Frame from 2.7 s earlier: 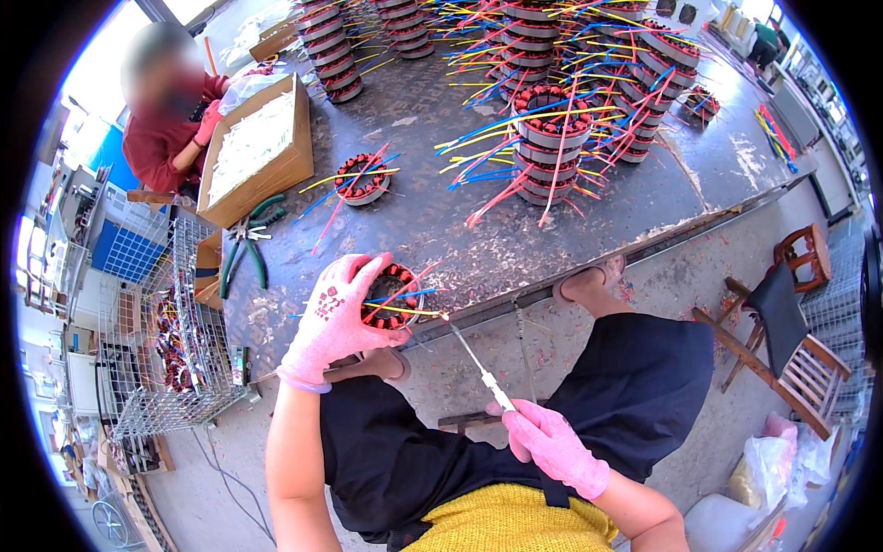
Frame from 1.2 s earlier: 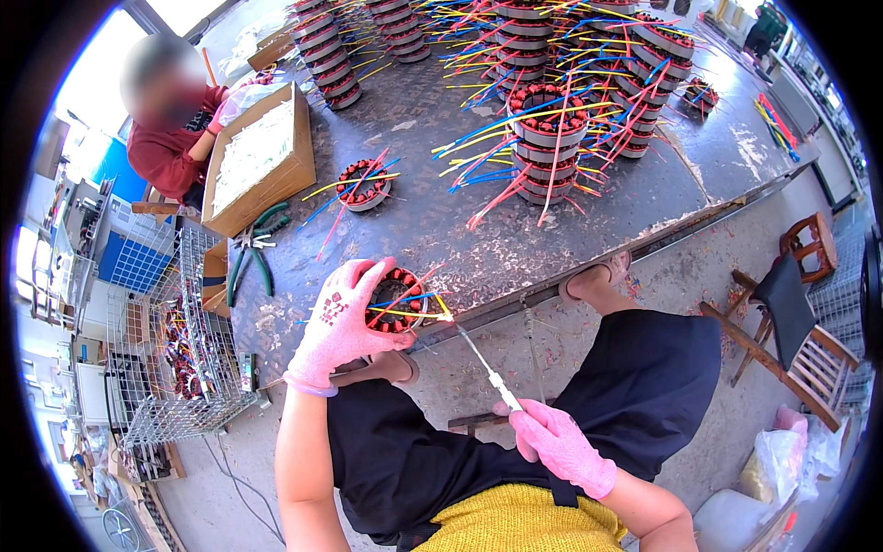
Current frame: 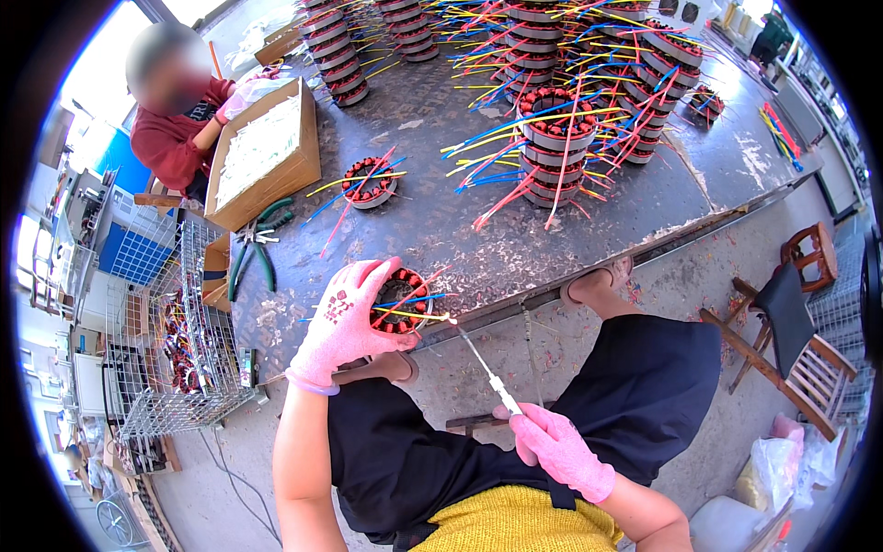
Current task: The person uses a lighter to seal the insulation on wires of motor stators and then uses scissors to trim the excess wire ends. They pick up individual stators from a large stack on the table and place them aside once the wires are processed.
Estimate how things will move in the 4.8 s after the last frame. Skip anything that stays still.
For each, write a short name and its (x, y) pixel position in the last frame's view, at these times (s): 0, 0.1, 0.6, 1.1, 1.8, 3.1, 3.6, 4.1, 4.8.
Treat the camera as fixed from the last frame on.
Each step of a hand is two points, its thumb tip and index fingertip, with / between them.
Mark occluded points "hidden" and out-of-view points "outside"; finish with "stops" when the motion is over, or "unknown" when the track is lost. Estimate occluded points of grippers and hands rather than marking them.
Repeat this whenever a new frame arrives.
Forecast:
motor stator with red coils and colored wires: hidden hidden (397, 302) (398, 302) (365, 318) (387, 308) (385, 309) (366, 291) (366, 289)
slim metal gas torch: (502, 393) (502, 393) (503, 394) (512, 390) (565, 362) (496, 384) (497, 384) (495, 397) (489, 397)
right hand: (515, 420)/(497, 416) (515, 420)/(497, 415) (515, 421)/(497, 416) (524, 415)/(504, 410) (572, 384)/(570, 410) (511, 411)/(493, 406) (507, 410)/(491, 404) (512, 421)/(488, 422) (506, 423)/(480, 421)

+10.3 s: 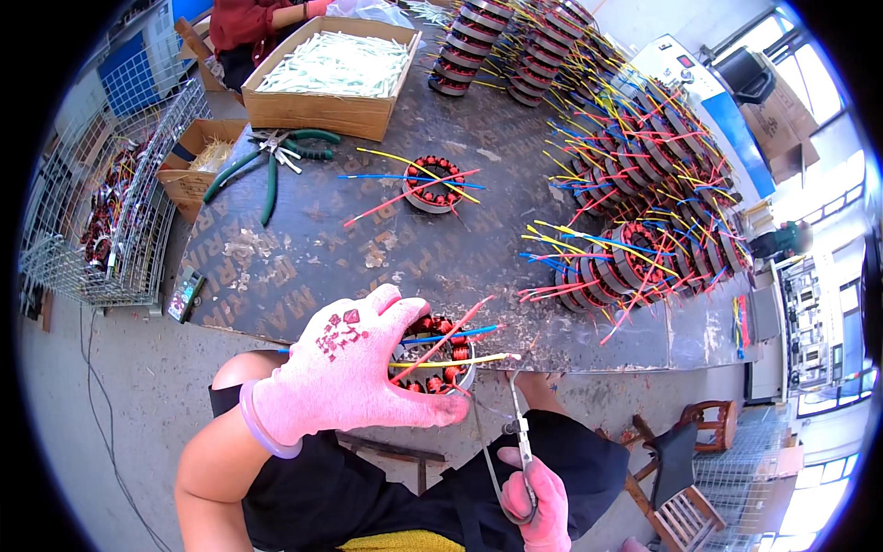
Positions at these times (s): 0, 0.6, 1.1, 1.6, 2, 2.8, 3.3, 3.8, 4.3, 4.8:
motor stator with red coils and colored wires: (429, 359) (430, 360) (434, 353) (440, 356) (414, 333) (380, 364) (395, 355) (401, 359) (394, 329) (393, 324)
slim metal gas torch: (524, 444) (522, 443) (518, 443) (518, 442) (518, 437) (517, 437) (518, 435) (514, 439) (489, 440) (458, 441)
left hand: (453, 420)/(417, 314) (451, 419)/(424, 304) (431, 407)/(445, 287) (440, 405)/(451, 297) (417, 412)/(405, 255) (265, 304)/(423, 330) (301, 270)/(454, 324) (328, 294)/(451, 329) (390, 372)/(418, 289) (370, 365)/(422, 287)
right hand: (537, 462)/(500, 458) (535, 462)/(500, 456) (532, 463)/(496, 456) (531, 463)/(497, 454) (529, 461)/(493, 452) (524, 457)/(520, 487) (524, 456)/(514, 479) (525, 458)/(521, 487) (495, 468)/(473, 453) (466, 471)/(444, 453)

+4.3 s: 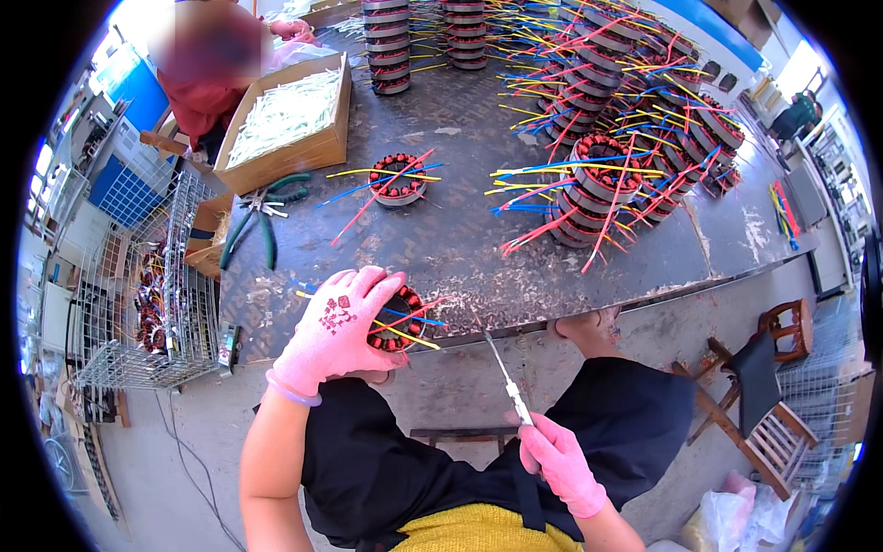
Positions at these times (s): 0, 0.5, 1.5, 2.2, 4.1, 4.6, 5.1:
slim metal gas torch: (517, 402) (488, 409) stops
right hand: (526, 429)/(507, 417) (499, 436)/(480, 423) stops

